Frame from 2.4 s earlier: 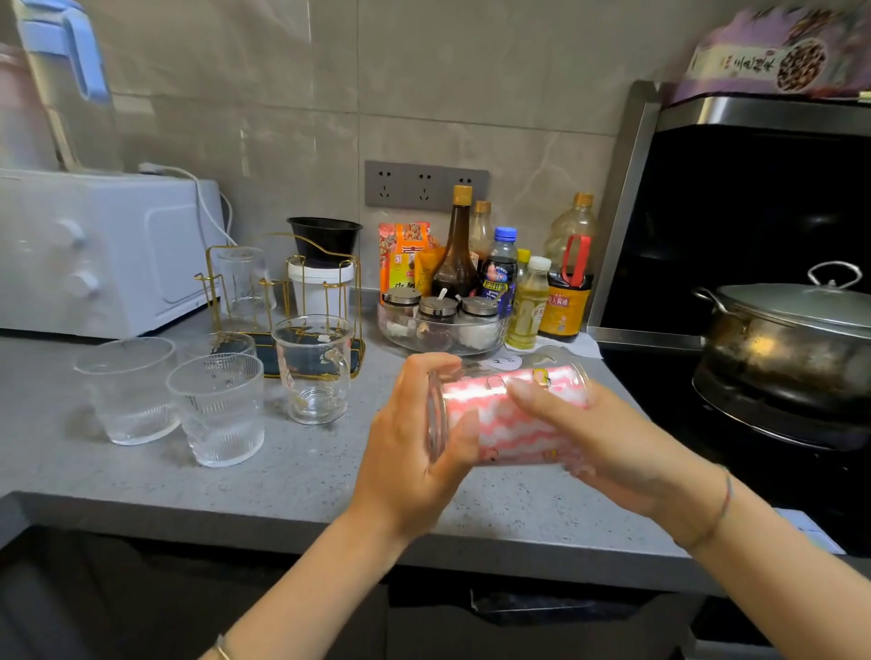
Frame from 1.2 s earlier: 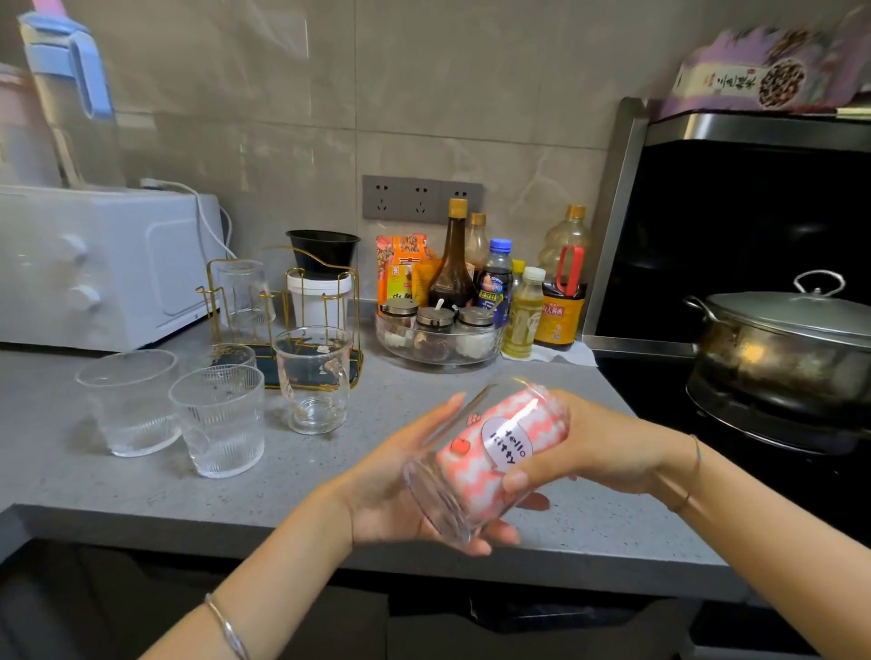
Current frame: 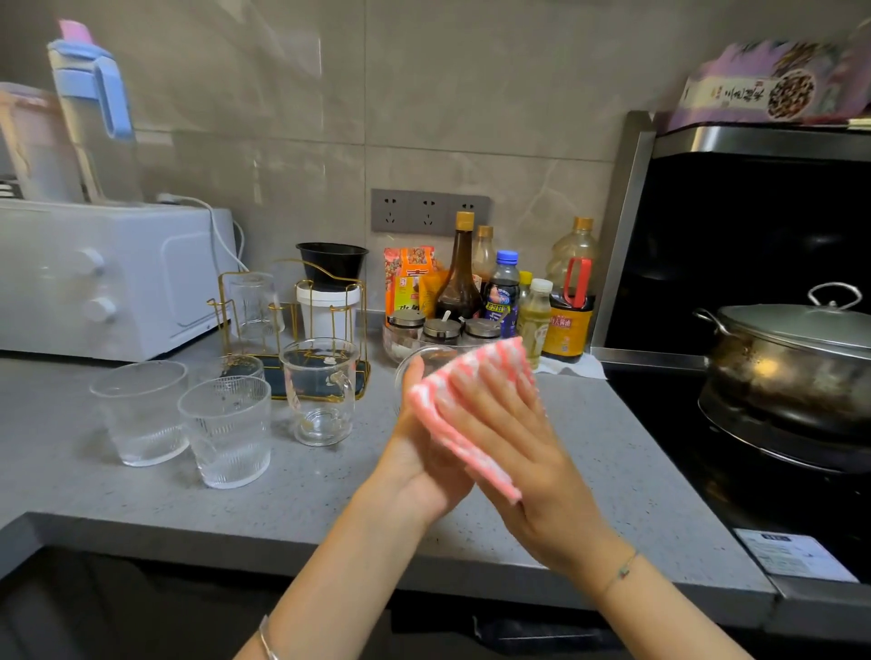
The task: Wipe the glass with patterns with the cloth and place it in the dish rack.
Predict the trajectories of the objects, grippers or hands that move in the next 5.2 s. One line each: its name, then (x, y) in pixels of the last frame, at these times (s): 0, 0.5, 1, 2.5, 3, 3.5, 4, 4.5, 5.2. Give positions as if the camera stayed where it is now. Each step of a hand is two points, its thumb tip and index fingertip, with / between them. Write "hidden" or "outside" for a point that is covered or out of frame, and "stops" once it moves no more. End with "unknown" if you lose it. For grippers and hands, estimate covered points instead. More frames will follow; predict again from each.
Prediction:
clear Hello Kitty glass: (435, 395) (444, 397) (453, 398) (482, 454) (486, 443) (491, 445) (491, 430) (493, 434) (484, 421)
pink and white zigzag cloth: (472, 406) (479, 403) (489, 397) (517, 395) (506, 394) (536, 391) (521, 381) (542, 385) (534, 370)
right hand: (468, 437)/(453, 376) (477, 437)/(467, 376) (493, 413)/(491, 351) (485, 364)/(497, 405) (478, 369)/(496, 407) (511, 356)/(507, 398) (491, 353)/(502, 391) (513, 342)/(514, 387) (510, 335)/(511, 376)

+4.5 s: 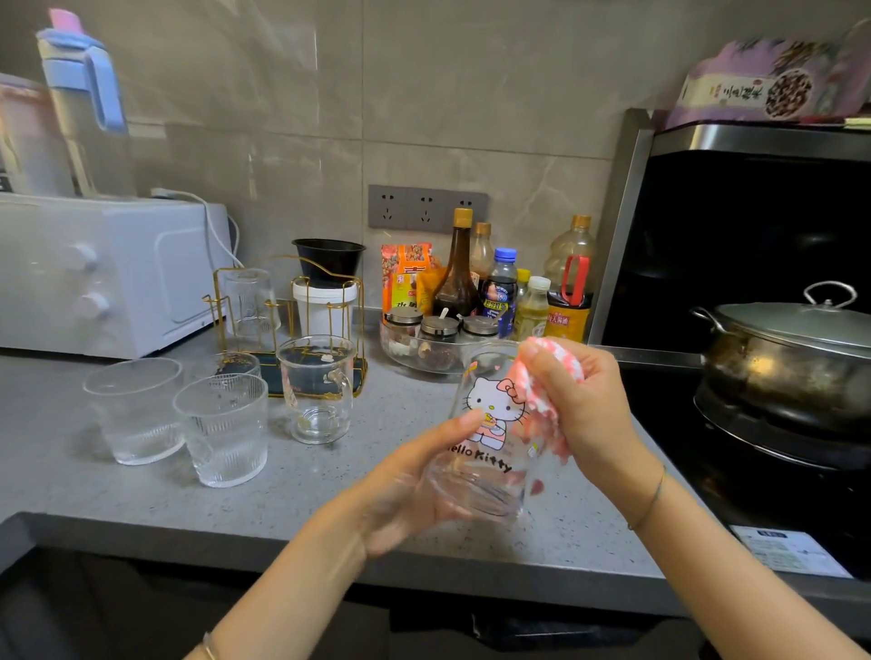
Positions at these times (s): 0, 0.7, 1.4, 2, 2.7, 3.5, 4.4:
clear Hello Kitty glass: (494, 433) (486, 420) (489, 409) (496, 406) (504, 415) (447, 422) (399, 327)
pink and white zigzag cloth: (544, 384) (537, 368) (511, 359) (548, 350) (542, 356) (527, 473) (511, 498)
left hand: (503, 434)/(529, 427) (506, 441)/(531, 407) (544, 448)/(488, 336) (501, 390)/(534, 391) (540, 441)/(530, 379) (424, 390)/(476, 415) (398, 304)/(384, 299)
right hand: (515, 340)/(515, 385) (512, 332)/(512, 374) (479, 336)/(494, 371) (519, 313)/(522, 360) (507, 325)/(517, 365) (519, 427)/(513, 460) (432, 335)/(390, 368)

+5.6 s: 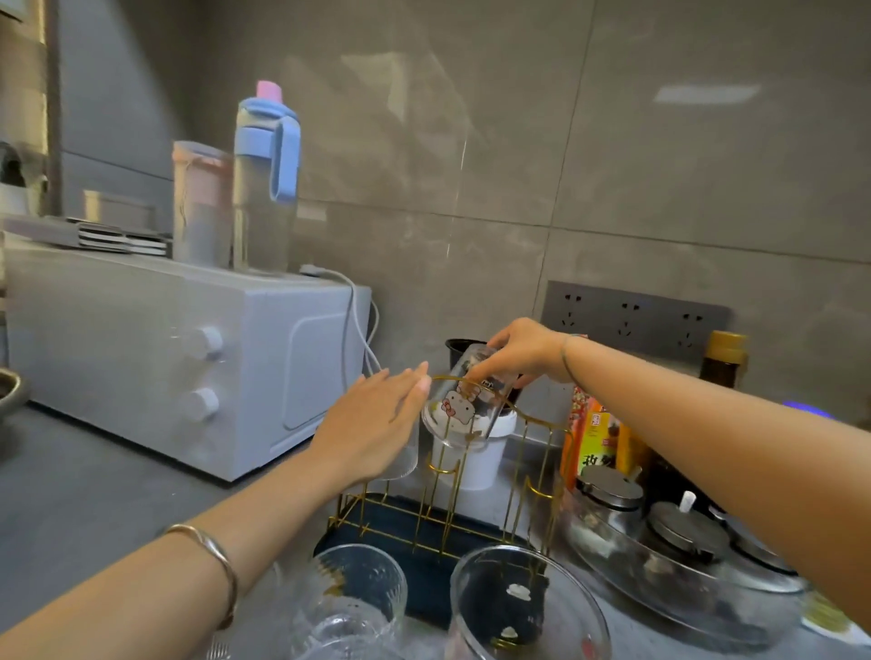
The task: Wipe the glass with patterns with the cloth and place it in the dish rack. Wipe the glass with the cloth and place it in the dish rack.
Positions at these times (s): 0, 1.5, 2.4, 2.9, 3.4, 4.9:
clear Hello Kitty glass: (470, 397) (454, 447) stops
clear ribbed glass: (347, 650) (347, 650) (347, 650) outside outside outside
left hand: (424, 378)/(428, 357) (425, 384)/(425, 357) outside/(320, 606) outside/(287, 647) unknown
right hand: (462, 379)/(482, 369) (448, 394)/(457, 380) outside/(371, 614) outside/(368, 613) unknown

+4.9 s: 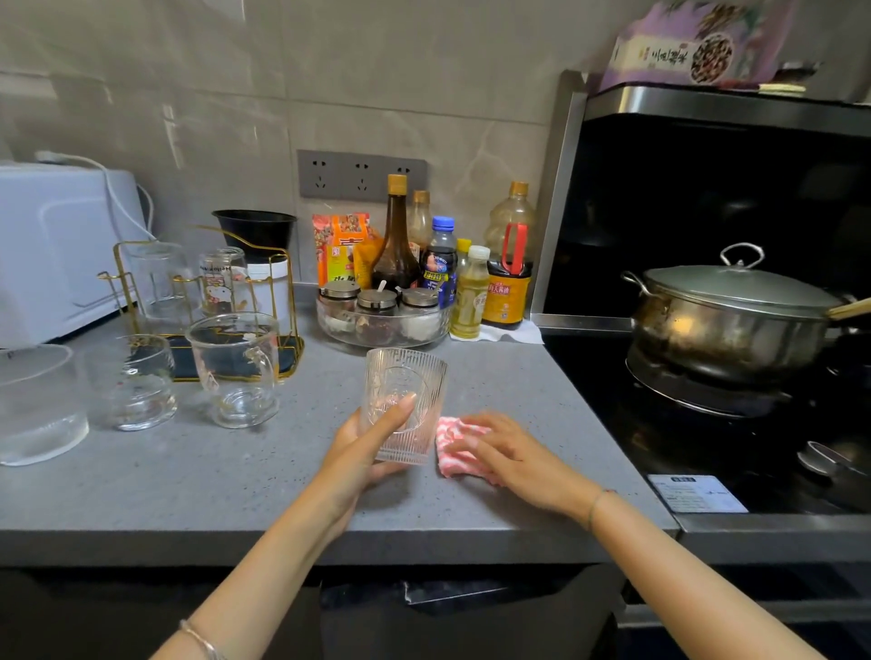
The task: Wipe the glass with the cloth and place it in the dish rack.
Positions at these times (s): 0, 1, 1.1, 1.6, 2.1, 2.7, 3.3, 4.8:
pink and white zigzag cloth: (464, 449) (479, 383) (468, 354) (386, 339) (373, 403) (359, 415) (356, 336) (375, 296)
clear ribbed glass: (403, 406) (390, 398) (391, 396) (386, 384) (390, 358) (374, 343) (382, 359) (396, 368)
left hand: (413, 406)/(411, 397) (349, 371)/(392, 379) (354, 367)/(394, 378) (349, 346)/(388, 334) (333, 326)/(418, 344) (302, 313)/(413, 353) (336, 321)/(409, 328) (343, 320)/(407, 330)
right hand: (464, 441)/(445, 444) (497, 350)/(472, 369) (489, 325)/(456, 340) (375, 361)/(365, 297) (369, 412)/(339, 360) (348, 442)/(317, 385) (357, 357)/(326, 291) (380, 311)/(375, 234)

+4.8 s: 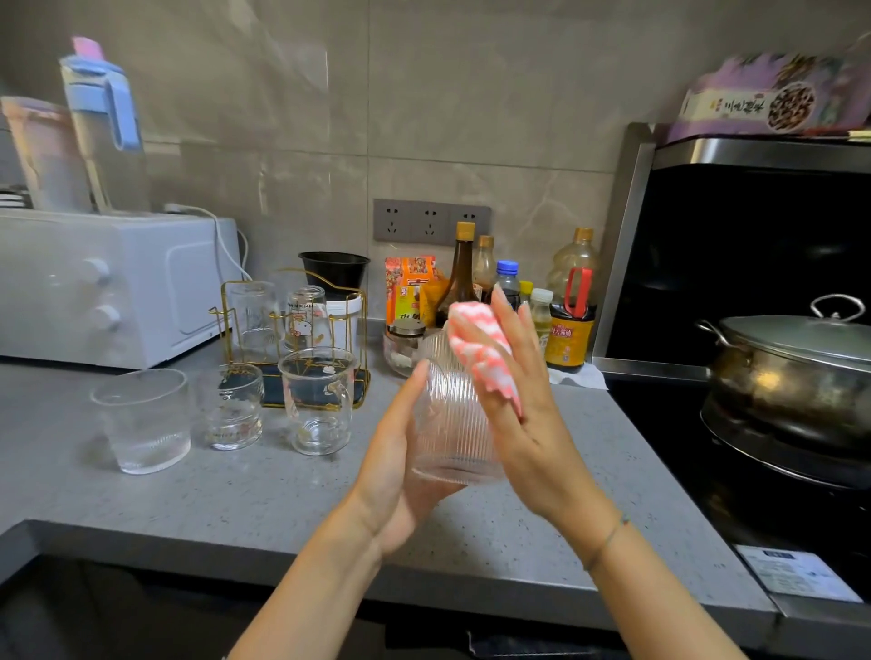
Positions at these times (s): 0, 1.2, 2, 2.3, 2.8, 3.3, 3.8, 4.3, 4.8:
pink and white zigzag cloth: (485, 354) (450, 437) (470, 410) (447, 463) (462, 398) (449, 431) (452, 429) (473, 390) (444, 446)
clear ribbed glass: (460, 407) (448, 396) (465, 409) (450, 392) (453, 409) (454, 398) (450, 395) (460, 405) (443, 386)
left hand: (432, 366)/(486, 376) (410, 354)/(485, 371) (431, 358)/(500, 368) (410, 348)/(497, 383) (436, 365)/(484, 368) (421, 354)/(495, 370) (419, 354)/(489, 369) (435, 363)/(491, 372) (405, 348)/(489, 371)
right hand: (476, 362)/(476, 295) (450, 434)/(422, 384) (471, 407)/(454, 349) (446, 460)/(419, 402) (466, 391)/(446, 334) (446, 429)/(428, 367) (451, 427)/(440, 362) (465, 389)/(453, 325) (428, 459)/(430, 381)

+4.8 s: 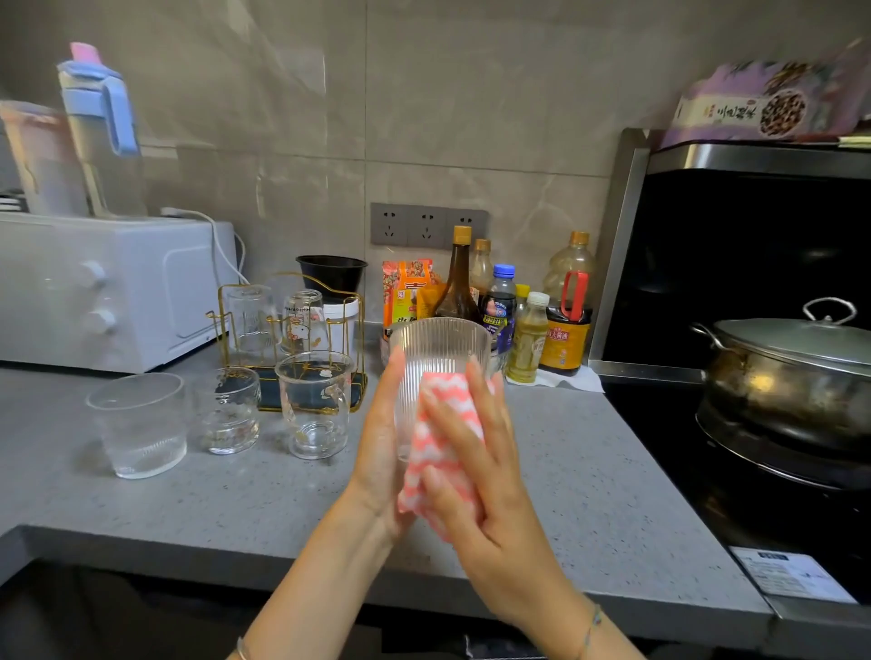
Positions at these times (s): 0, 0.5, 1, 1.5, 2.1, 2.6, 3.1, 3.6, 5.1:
pink and white zigzag cloth: (441, 449) (471, 375) (435, 468) (458, 386) (437, 466) (455, 404) (438, 445) (461, 408) (492, 419)
clear ribbed glass: (440, 389) (460, 419) (433, 396) (454, 421) (438, 394) (450, 410) (442, 394) (451, 411) (456, 449)
left hand: (402, 352)/(486, 375) (429, 367)/(493, 378) (386, 347)/(481, 390) (415, 369)/(480, 380) (404, 356)/(486, 390) (413, 363)/(479, 369) (410, 359)/(482, 378) (420, 373)/(480, 381) (458, 426)/(487, 433)
right hand: (425, 462)/(427, 384) (459, 369)/(457, 306) (411, 490)/(399, 419) (444, 387)/(435, 326) (423, 471)/(404, 404) (440, 408)/(435, 338) (423, 446)/(410, 378) (447, 416)/(444, 343) (459, 463)/(462, 415)

